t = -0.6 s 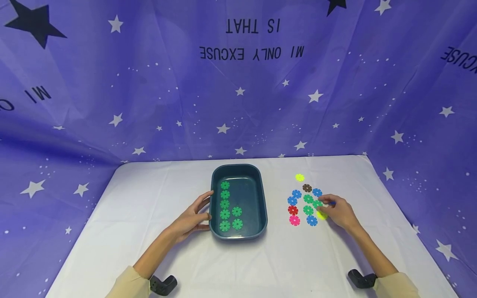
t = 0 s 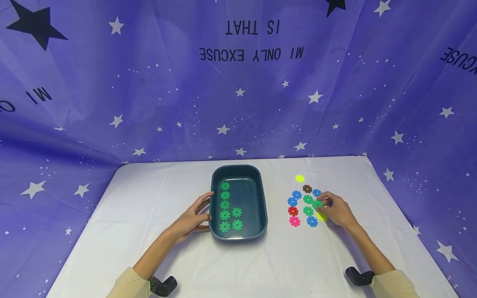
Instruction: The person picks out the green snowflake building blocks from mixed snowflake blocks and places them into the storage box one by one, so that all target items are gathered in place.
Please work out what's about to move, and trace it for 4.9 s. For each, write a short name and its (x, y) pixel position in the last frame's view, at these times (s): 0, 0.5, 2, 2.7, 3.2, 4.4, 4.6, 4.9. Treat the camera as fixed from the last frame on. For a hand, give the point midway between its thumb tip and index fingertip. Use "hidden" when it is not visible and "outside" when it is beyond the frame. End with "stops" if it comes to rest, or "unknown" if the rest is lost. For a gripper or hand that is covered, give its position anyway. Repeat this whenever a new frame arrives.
green snowflake block: (317, 204) (293, 196) (235, 200) stops
right hand: (318, 205) (292, 196) (236, 199) (236, 199) (240, 190) (310, 201) stops

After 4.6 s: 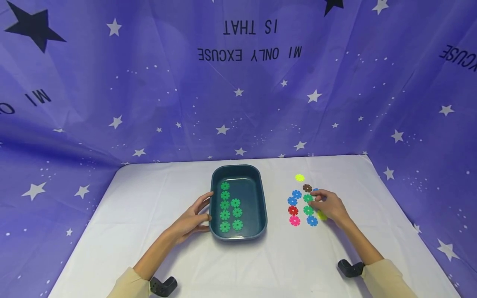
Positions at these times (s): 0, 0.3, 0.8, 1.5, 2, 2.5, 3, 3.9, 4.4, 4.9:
green snowflake block: (308, 199) (308, 200) (277, 186) (233, 184) (233, 191) stops
right hand: (310, 200) (310, 201) (278, 184) (234, 184) (235, 189) (234, 187) (260, 179) (310, 211) (309, 213) (305, 210)

